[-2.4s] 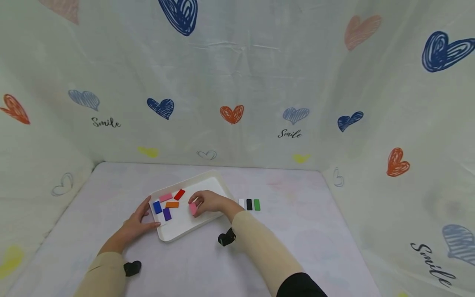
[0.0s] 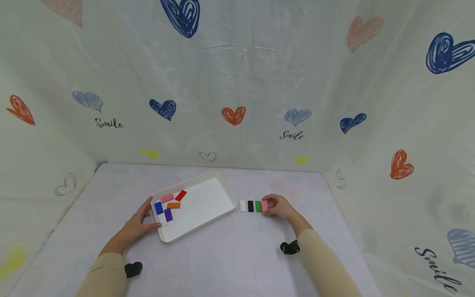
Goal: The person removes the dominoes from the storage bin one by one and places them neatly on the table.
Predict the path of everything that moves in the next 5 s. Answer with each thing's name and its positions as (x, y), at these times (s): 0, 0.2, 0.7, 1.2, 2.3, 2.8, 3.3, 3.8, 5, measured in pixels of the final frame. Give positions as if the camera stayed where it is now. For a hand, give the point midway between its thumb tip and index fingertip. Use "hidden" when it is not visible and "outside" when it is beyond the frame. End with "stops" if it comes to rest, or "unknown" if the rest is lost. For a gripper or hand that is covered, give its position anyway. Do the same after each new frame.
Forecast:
right hand: (262, 208) (263, 208) (263, 209) (263, 208) (263, 208) (262, 203) (239, 199) (211, 202) (171, 213)

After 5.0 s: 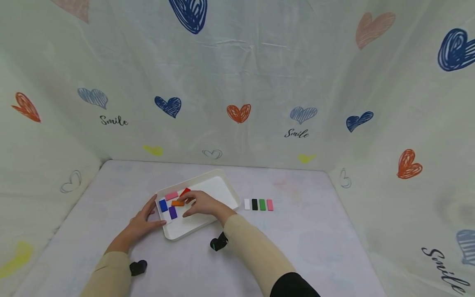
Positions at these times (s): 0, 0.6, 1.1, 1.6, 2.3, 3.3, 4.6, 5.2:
orange domino: (177, 203) (178, 203) (178, 205) (179, 206) (178, 205) (189, 203) (233, 200) (262, 201)
right hand: (176, 211) (169, 209) (171, 210) (172, 208) (173, 209) (185, 206) (229, 204) (258, 204)

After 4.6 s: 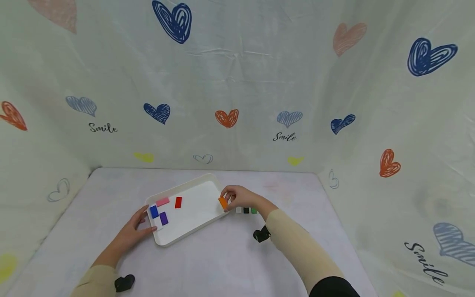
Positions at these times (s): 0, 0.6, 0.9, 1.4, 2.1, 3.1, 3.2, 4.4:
orange domino: (223, 203) (252, 203) (261, 202) (268, 206) stops
right hand: (220, 207) (248, 206) (258, 205) (265, 208) (267, 209) (266, 210) (266, 210) (236, 198)

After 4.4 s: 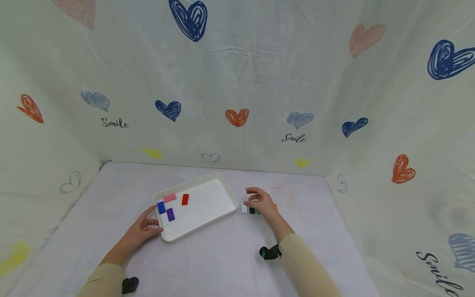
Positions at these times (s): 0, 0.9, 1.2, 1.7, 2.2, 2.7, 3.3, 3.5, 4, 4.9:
red domino: (185, 199) (185, 199) (185, 199) (185, 199) (184, 200) (185, 200) (185, 202) (185, 203) (187, 210) (209, 211)
right hand: (243, 197) (189, 205) (183, 205) (179, 204) (181, 204) (181, 202) (182, 204) (182, 206) (183, 213) (206, 214)

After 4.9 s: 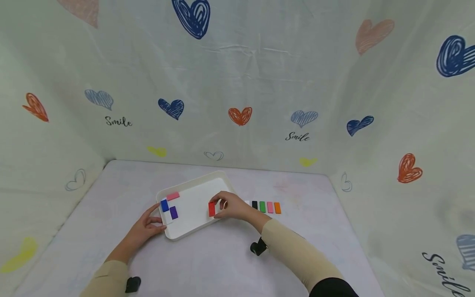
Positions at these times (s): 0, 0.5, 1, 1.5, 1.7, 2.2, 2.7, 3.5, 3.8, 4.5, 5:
red domino: (212, 210) (229, 221) (237, 226) (245, 223) (246, 222) stops
right hand: (209, 213) (226, 224) (234, 230) (242, 227) (243, 225) (245, 224) (244, 223) (244, 223) (244, 223) (233, 220) (210, 217)

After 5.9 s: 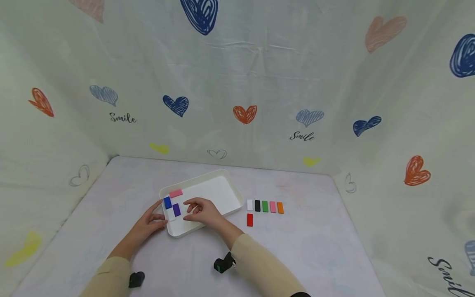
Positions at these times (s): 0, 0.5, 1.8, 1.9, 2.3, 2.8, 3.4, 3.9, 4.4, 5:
purple domino: (177, 210) (177, 210) (176, 210) (176, 210) (176, 210) (177, 210) (177, 212) (189, 202) (207, 195) (232, 196)
right hand: (180, 214) (173, 213) (172, 212) (172, 213) (172, 212) (173, 212) (173, 214) (185, 204) (205, 198) (230, 198)

